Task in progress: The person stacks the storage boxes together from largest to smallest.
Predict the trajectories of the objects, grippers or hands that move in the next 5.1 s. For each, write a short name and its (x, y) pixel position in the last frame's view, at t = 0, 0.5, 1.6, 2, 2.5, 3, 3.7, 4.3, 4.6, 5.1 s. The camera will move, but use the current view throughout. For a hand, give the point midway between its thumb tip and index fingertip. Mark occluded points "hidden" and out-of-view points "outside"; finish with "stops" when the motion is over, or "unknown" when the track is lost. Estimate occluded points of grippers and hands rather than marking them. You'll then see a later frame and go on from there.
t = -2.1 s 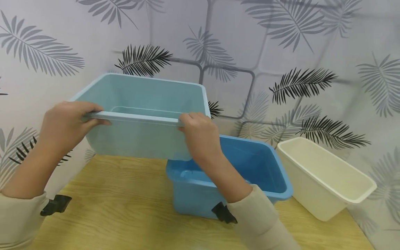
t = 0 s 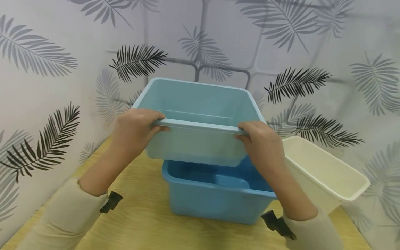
light blue plastic storage box: (198, 122) (213, 124) (226, 136) (224, 140) (225, 144) (225, 147) (226, 150) (226, 152) (225, 154) (225, 155)
left hand: (170, 126) (188, 128) (200, 141) (201, 146) (202, 151) (202, 156) (203, 161) (204, 166) (204, 168) (204, 170)
right hand: (235, 132) (252, 135) (264, 148) (262, 153) (261, 158) (261, 162) (262, 168) (261, 173) (260, 174) (260, 177)

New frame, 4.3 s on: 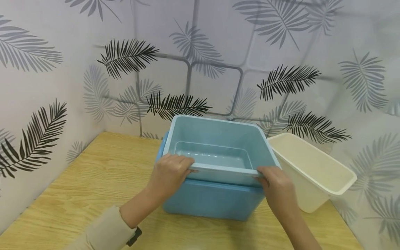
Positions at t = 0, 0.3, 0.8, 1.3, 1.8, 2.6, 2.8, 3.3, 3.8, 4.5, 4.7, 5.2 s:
left hand: (196, 164) (196, 166) (196, 169) (196, 170) (195, 171) (195, 176) (195, 175) (193, 174) (211, 176) (246, 183) (255, 183) (279, 188)
right hand: (253, 170) (253, 171) (252, 174) (247, 176) (247, 177) (245, 180) (244, 180) (242, 179) (244, 178) (269, 183) (276, 185) (291, 188)

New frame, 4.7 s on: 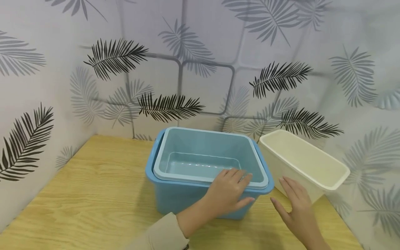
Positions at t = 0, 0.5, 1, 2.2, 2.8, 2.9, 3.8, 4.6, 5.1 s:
cream white plastic storage box: (302, 167) (302, 167) (302, 167) (302, 167) (303, 166) (303, 166) (306, 171) (308, 172) (309, 175)
left hand: (249, 183) (273, 187) (292, 201) (286, 195) (284, 192) (284, 192) (285, 188) (285, 185) (285, 184)
right hand: (270, 184) (286, 186) (293, 186) (294, 183) (297, 184) (297, 185) (308, 192) (301, 185) (307, 189)

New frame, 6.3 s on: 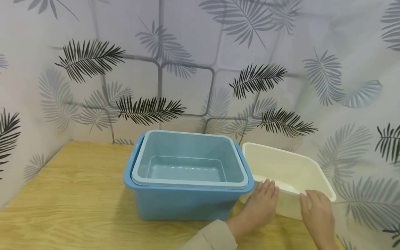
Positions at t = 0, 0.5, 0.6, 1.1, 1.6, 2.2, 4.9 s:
cream white plastic storage box: (286, 178) (285, 180) (286, 181) (287, 183) (288, 185) (291, 190) (302, 147)
left hand: (271, 189) (272, 193) (272, 192) (270, 192) (263, 191) (263, 198) (267, 146)
right hand: (297, 188) (299, 190) (299, 190) (301, 194) (298, 195) (310, 205) (333, 164)

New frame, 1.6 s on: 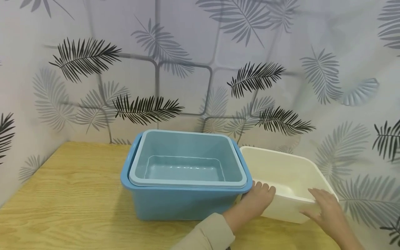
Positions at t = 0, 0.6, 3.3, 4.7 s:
cream white plastic storage box: (286, 183) (289, 189) (300, 146) (257, 139)
left hand: (262, 190) (261, 197) (265, 145) (225, 139)
right hand: (296, 194) (309, 203) (331, 163) (292, 151)

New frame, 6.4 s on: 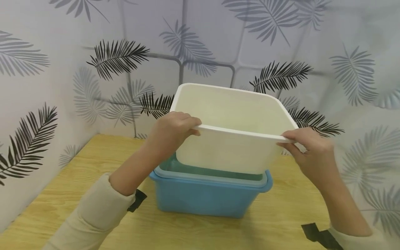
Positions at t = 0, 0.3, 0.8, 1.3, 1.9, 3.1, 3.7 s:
cream white plastic storage box: (229, 128) (224, 131) (219, 138) (217, 141) (216, 146) (211, 151) hidden
left hand: (201, 130) (195, 133) (192, 141) (191, 147) (188, 154) (186, 163) unknown
right hand: (275, 138) (269, 141) (262, 148) (258, 154) (253, 162) (246, 169) unknown

